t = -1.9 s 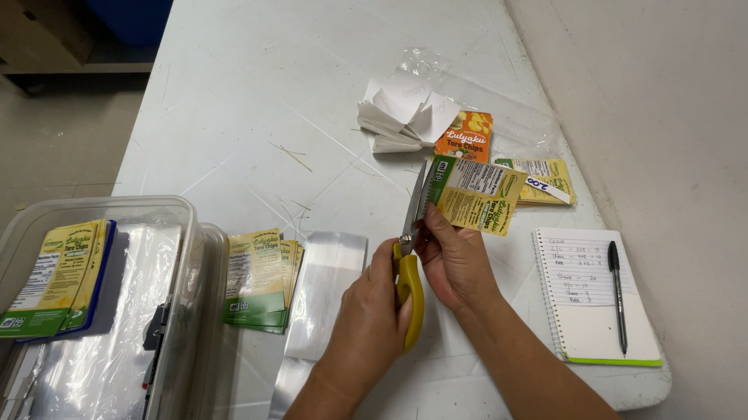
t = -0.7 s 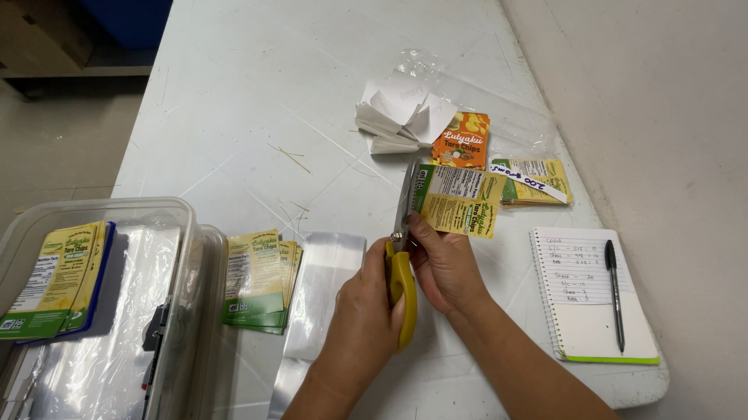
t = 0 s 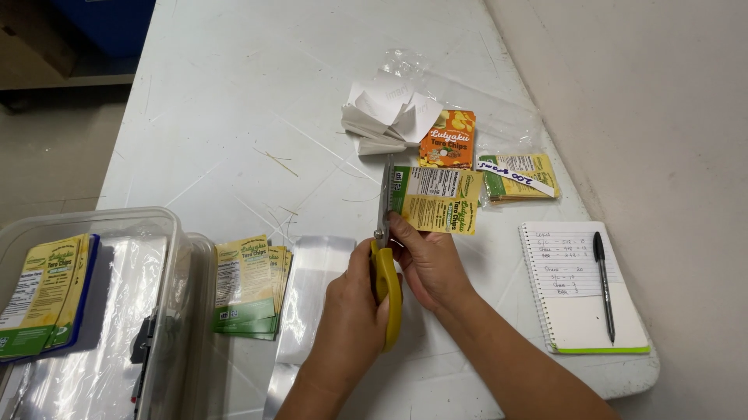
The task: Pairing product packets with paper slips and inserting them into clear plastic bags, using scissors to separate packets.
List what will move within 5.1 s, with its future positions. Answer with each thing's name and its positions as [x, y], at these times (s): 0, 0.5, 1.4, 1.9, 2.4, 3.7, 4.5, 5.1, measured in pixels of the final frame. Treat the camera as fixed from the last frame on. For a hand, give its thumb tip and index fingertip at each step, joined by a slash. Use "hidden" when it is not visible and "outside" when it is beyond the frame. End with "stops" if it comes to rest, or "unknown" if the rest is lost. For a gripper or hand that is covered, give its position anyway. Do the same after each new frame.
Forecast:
yellow-handled scissors: [383, 257] [302, 191] [265, 200] stops
yellow-green taro chips label: [434, 199] [424, 196] [319, 210] [281, 161] [277, 182] [354, 214] [409, 268] [410, 264]
clear plastic bag with white panel: [311, 303] [311, 303] [311, 303] [307, 315] [309, 307] [402, 299] stops
left hand: [385, 293]/[378, 243] [316, 215]/[285, 192] [301, 206]/[300, 195] [261, 161]/[266, 153] [262, 183]/[265, 178] [348, 207]/[341, 208] [373, 241]/[379, 240] [378, 246]/[381, 247]
right hand: [390, 218]/[392, 199] [383, 216]/[389, 211] [337, 275]/[347, 230] [327, 284]/[339, 228] [335, 283]/[339, 213] [420, 233]/[426, 195] [386, 237]/[394, 228] [391, 241]/[397, 232]

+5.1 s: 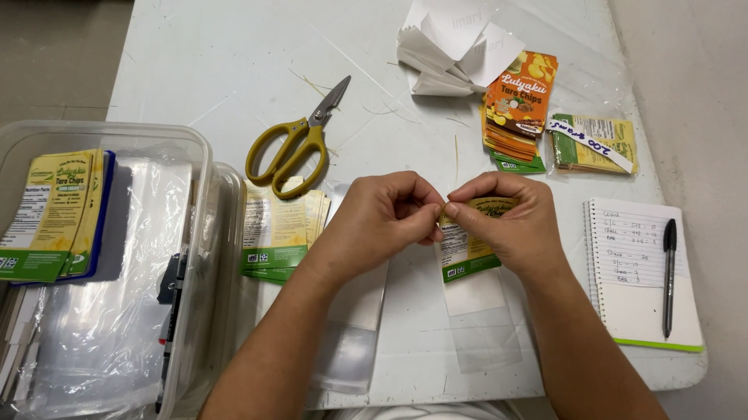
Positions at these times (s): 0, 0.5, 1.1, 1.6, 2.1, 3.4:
left hand: [439, 216]/[440, 217] [438, 208]/[437, 212] [437, 206]/[437, 209] [435, 218]/[441, 224] [435, 222]/[440, 226] [426, 225]/[434, 229]
right hand: [448, 209]/[455, 199] [451, 208]/[455, 201] [448, 207]/[454, 202] [448, 217]/[456, 207] [447, 217]/[456, 206] [443, 226]/[445, 216]

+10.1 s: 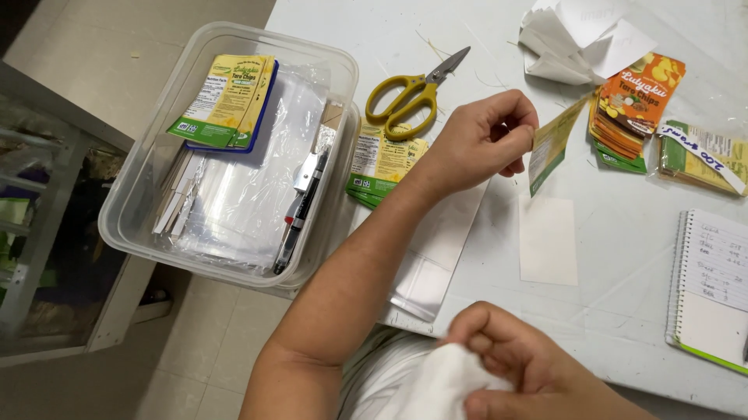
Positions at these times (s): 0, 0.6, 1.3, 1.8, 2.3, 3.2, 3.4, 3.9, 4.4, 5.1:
yellow-green taro chips label: [553, 146] [533, 121] [564, 118] [586, 122] [577, 149] [556, 232] [553, 237] stops
white backing paper: hidden hidden [566, 147] [564, 104] [556, 130] hidden hidden hidden hidden hidden
left hand: [524, 135]/[526, 141] [559, 157]/[560, 165] [554, 140]/[553, 144] [547, 125]/[544, 102] [551, 140]/[572, 121] [531, 229]/[533, 220] [522, 244]/[529, 227] [519, 253]/[531, 232] [522, 253]/[532, 233] [528, 252]/[536, 218]
right hand: [464, 405]/[454, 355] [559, 161]/[567, 148] [563, 163]/[558, 160] [581, 164]/[579, 154] [581, 162]/[629, 127] [571, 239]/[586, 228] [566, 250]/[575, 235] [567, 250]/[578, 232] [568, 252]/[576, 233] [569, 251]/[576, 225]

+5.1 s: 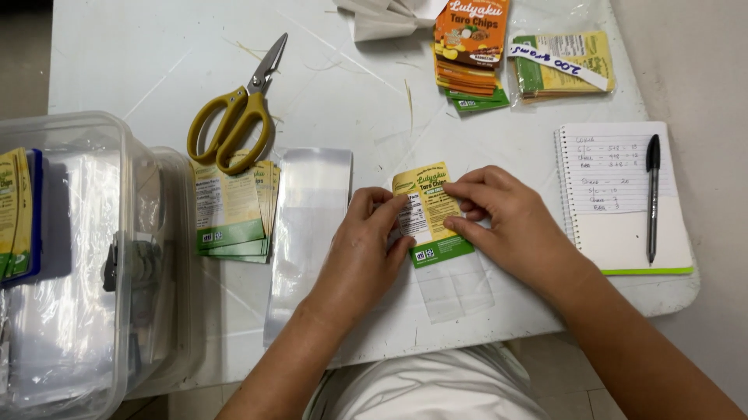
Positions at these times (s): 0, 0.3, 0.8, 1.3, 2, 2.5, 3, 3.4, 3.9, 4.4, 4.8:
clear plastic bag with white panel: [446, 264] [446, 264] [446, 264] [446, 264] [446, 264] [446, 264] [446, 264] [446, 264] [439, 242] [450, 232] [441, 251]
white backing paper: hidden hidden hidden hidden hidden hidden [480, 326] [439, 204] outside outside outside
left hand: [408, 239]/[405, 201] [408, 238]/[404, 198] [408, 238]/[405, 196] [409, 240]/[405, 197] [388, 269]/[401, 250] [405, 228]/[408, 223] [450, 367]/[451, 359] [378, 236]/[409, 219] outside [345, 42]/outside [290, 200]/[285, 163]
right hand: [450, 221]/[447, 192] [449, 221]/[448, 192] [451, 220]/[448, 192] [445, 220]/[439, 195] [443, 186]/[427, 165] [409, 179]/[387, 188] [400, 189]/[389, 183] [390, 249]/[381, 201] [424, 222]/[431, 119] [435, 221]/[425, 127] [418, 258]/[433, 149]

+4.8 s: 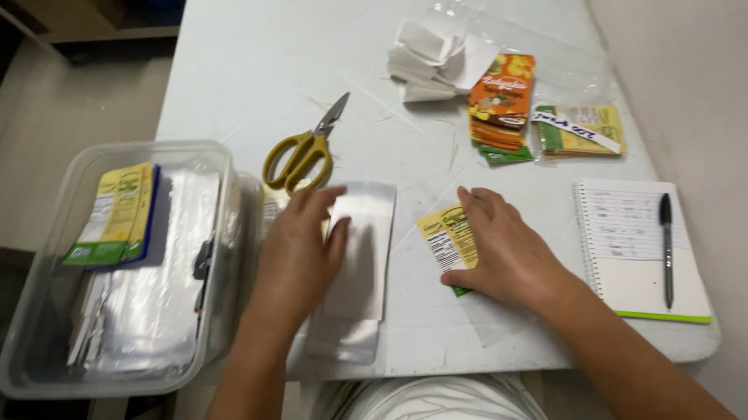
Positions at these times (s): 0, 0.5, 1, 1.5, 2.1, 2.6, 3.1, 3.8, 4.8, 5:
yellow-handled scissors: [306, 146] [306, 146] [306, 146] [306, 146] [306, 146] [306, 146] [306, 146] [309, 150] [332, 137] [349, 168]
yellow-green taro chips label: [450, 249] [458, 255] [579, 160] [569, 168] stops
clear plastic bag with white panel: [470, 274] [462, 265] [581, 169] [571, 174] stops
clear plastic bag with white panel: hidden [355, 268] [350, 277] [425, 270] [423, 266] [405, 274] stops
yellow-green taro chips label: hidden [285, 230] [285, 230] [285, 230] [285, 230] [285, 232] [345, 224] [389, 161] [440, 139] [450, 109]
left hand: [344, 222]/[344, 191] [345, 291]/[313, 252] [325, 281]/[321, 284] [400, 272]/[400, 281] [307, 264]/[287, 232] [306, 266]/[293, 239] [358, 282]/[358, 273] [302, 171]/[283, 136] [334, 162]/[312, 126] [367, 182]/[354, 153]
right hand: [446, 284]/[465, 191] [468, 268]/[475, 199] [606, 161]/[613, 127] [447, 266]/[439, 213] [443, 260]/[443, 212] [414, 265]/[403, 224] [377, 235]/[350, 245] [348, 184]/[360, 169] [400, 151]/[406, 147] [408, 117]/[408, 121]

